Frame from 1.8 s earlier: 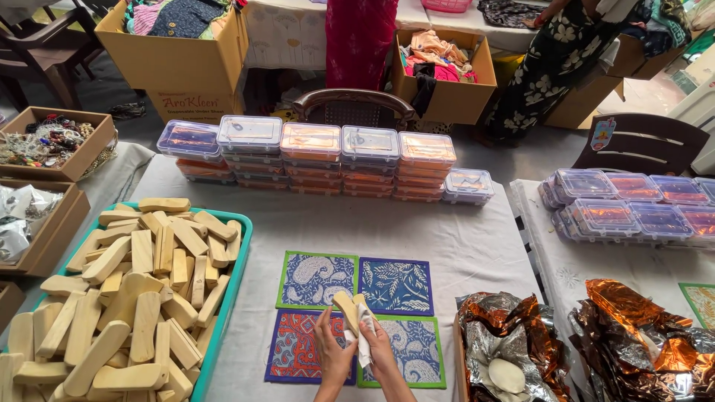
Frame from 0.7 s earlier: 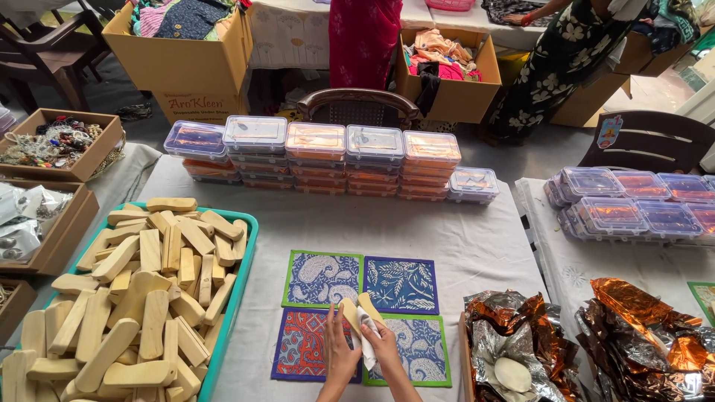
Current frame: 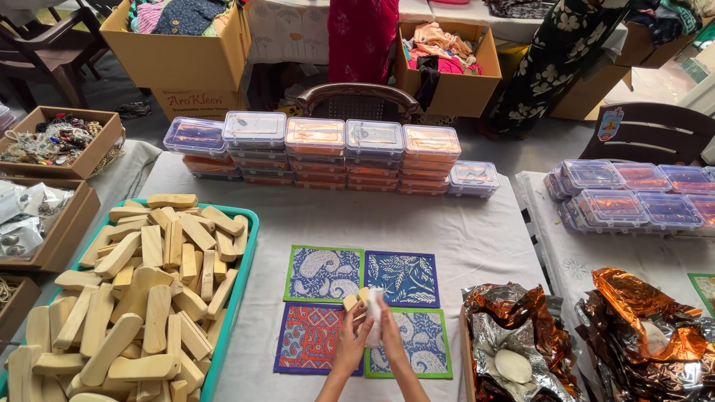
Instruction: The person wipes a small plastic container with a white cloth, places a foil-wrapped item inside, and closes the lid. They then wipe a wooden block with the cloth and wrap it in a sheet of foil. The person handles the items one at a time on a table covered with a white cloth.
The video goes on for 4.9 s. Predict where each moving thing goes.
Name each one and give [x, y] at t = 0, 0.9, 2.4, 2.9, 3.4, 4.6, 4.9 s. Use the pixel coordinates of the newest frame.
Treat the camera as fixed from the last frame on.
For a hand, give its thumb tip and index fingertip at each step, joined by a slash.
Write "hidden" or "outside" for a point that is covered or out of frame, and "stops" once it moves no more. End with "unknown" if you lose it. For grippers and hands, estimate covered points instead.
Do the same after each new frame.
white cloth: [374, 315] [248, 339] stops
pale wooden block: [351, 303] [355, 317] [358, 322] [359, 334] [340, 314] [376, 307] [373, 310]
pale wooden block: [364, 296] [368, 304] [376, 323] [374, 327] [381, 316] [387, 306] [384, 314]
left hand: [373, 320]/[360, 302] [317, 326]/[303, 309] [353, 332]/[357, 318] [351, 336]/[358, 321] [326, 310]/[342, 306] [378, 325]/[368, 304] [372, 332]/[367, 304]
right hand: [388, 309]/[383, 298] [367, 326]/[374, 305] [374, 337]/[386, 314] [374, 341]/[382, 325] [385, 321]/[383, 311] [377, 317]/[383, 304] [376, 322]/[381, 309]

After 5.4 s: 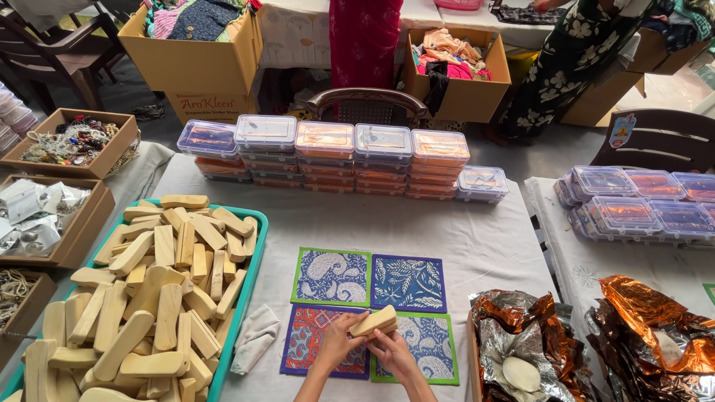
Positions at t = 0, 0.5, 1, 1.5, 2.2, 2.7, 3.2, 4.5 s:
left hand: [366, 339]/[369, 310] [358, 328]/[370, 304] [355, 327]/[366, 304] [350, 324]/[360, 305] [355, 325]/[361, 303] [358, 326]/[364, 307] [357, 328]/[364, 307] [352, 334]/[357, 296]
right hand: [378, 329]/[375, 322] [383, 327]/[382, 304] [383, 328]/[382, 310] [385, 332]/[384, 314] [386, 331]/[384, 311] [385, 328]/[380, 311] [385, 330]/[379, 311] [388, 331]/[383, 301]

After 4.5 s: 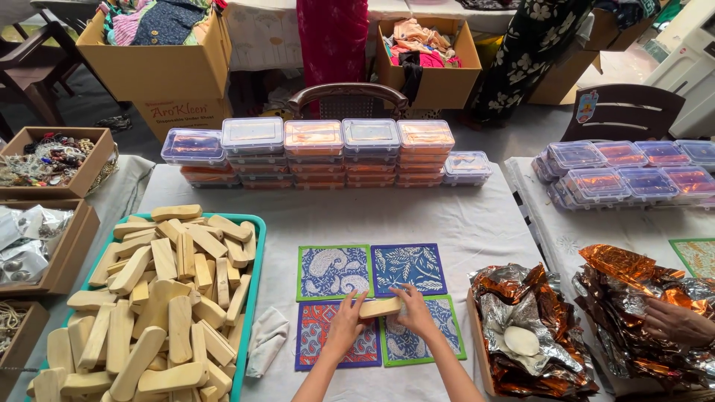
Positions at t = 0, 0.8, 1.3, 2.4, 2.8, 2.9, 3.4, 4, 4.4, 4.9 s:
copper and silver foil sheet: [508, 290] [508, 290] [508, 290] [513, 289] [527, 299] [525, 300] [534, 300] [517, 296] stops
left hand: [363, 326]/[365, 288] [367, 340]/[350, 319] [387, 342]/[369, 326] [483, 329]/[487, 319] [500, 326]/[507, 299] [499, 326]/[506, 298] [513, 327]/[520, 302] [506, 336]/[505, 324] [514, 311]/[515, 291] [513, 311]/[510, 293]
right hand: [397, 319]/[389, 291] [548, 385]/[550, 382] [538, 317]/[537, 313] [513, 311]/[525, 298] [536, 332]/[534, 329] [534, 336]/[531, 332] [543, 329]/[540, 319] [545, 302]/[544, 298] [538, 303]/[539, 294] [515, 345]/[524, 313]

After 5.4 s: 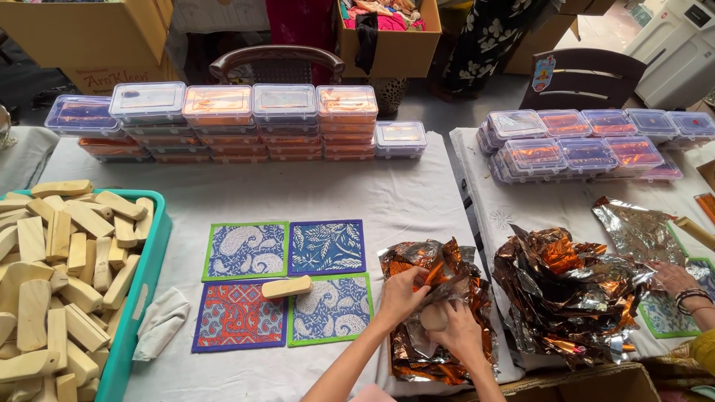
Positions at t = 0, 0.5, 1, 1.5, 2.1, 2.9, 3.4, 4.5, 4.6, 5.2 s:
pale wooden block: [286, 286] [286, 286] [286, 286] [286, 286] hidden hidden [297, 293] [293, 289] [305, 270] [299, 300]
pale wooden block: [287, 294] [287, 294] [287, 294] hidden hidden hidden [292, 301] [284, 298] [295, 279] [289, 309]
copper and silver foil sheet: [439, 281] [363, 261] [329, 312] [301, 284] [284, 265] [267, 275] [223, 288] [277, 313] [283, 308] [273, 269]
left hand: [427, 288]/[425, 273] [353, 265]/[359, 255] [296, 283]/[303, 282] [277, 299]/[262, 275] [268, 306]/[256, 289] [260, 319]/[275, 297] [237, 316]/[244, 290] [308, 339]/[305, 306] [308, 339]/[305, 307] [285, 299]/[288, 270]
right hand: [429, 336]/[439, 300] [425, 323]/[438, 301] [337, 296]/[343, 268] [317, 281]/[321, 285] [313, 285]/[320, 274] [307, 282]/[311, 280] [299, 305]/[295, 286] [286, 305]/[292, 287] [292, 290]/[302, 275] [289, 315]/[293, 295]

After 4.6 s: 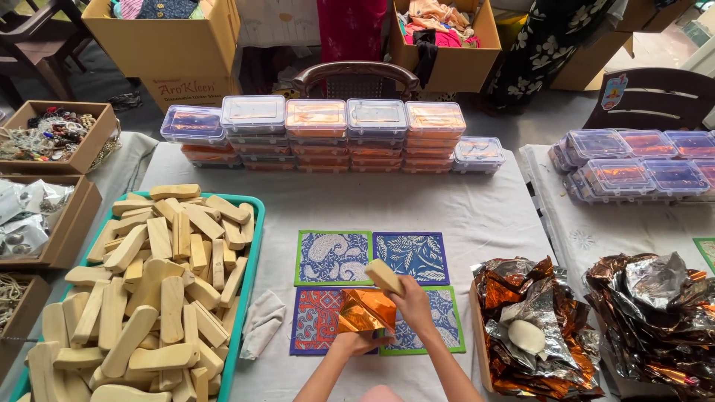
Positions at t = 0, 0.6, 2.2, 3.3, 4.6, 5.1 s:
pale wooden block: [384, 275] [379, 302] [374, 294] [377, 304] [377, 300] [377, 297]
pale wooden block: [380, 283] [376, 311] [371, 302] [376, 316] [376, 309] [376, 306]
copper and silver foil sheet: [366, 310] [360, 271] [362, 279] [360, 275] [370, 271] [370, 270]
left hand: [393, 342]/[386, 310] [371, 301]/[375, 274] [432, 397]/[432, 381] [374, 310]/[365, 298] [368, 317]/[366, 287] [363, 316]/[360, 289]
right hand: [386, 293]/[394, 279] [385, 318]/[388, 299] [380, 310]/[385, 291] [388, 314]/[379, 294] [387, 320]/[384, 286] [393, 315]/[389, 288]

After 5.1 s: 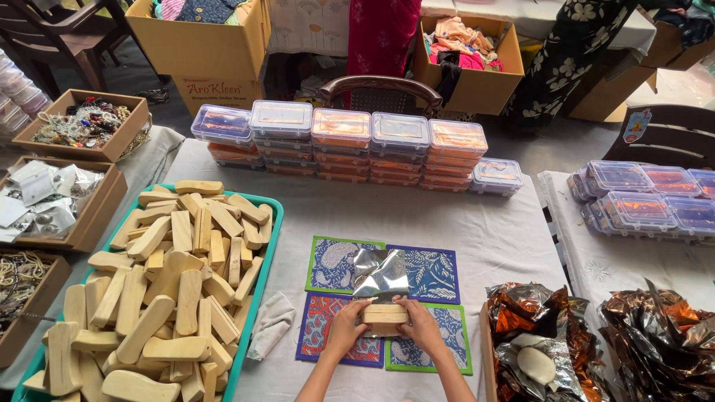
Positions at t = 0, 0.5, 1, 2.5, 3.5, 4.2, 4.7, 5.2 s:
left hand: [369, 327]/[368, 300] [368, 324]/[367, 299] [368, 327]/[364, 294] [374, 325]/[377, 305] [373, 306]/[371, 297] [378, 317]/[379, 300] [369, 309]/[376, 288] [372, 310]/[371, 287]
right hand: [400, 329]/[398, 301] [399, 325]/[398, 299] [398, 328]/[400, 303] [396, 325]/[393, 304] [395, 303]/[393, 304] [388, 324]/[388, 298] [391, 312]/[384, 287] [392, 310]/[388, 285]

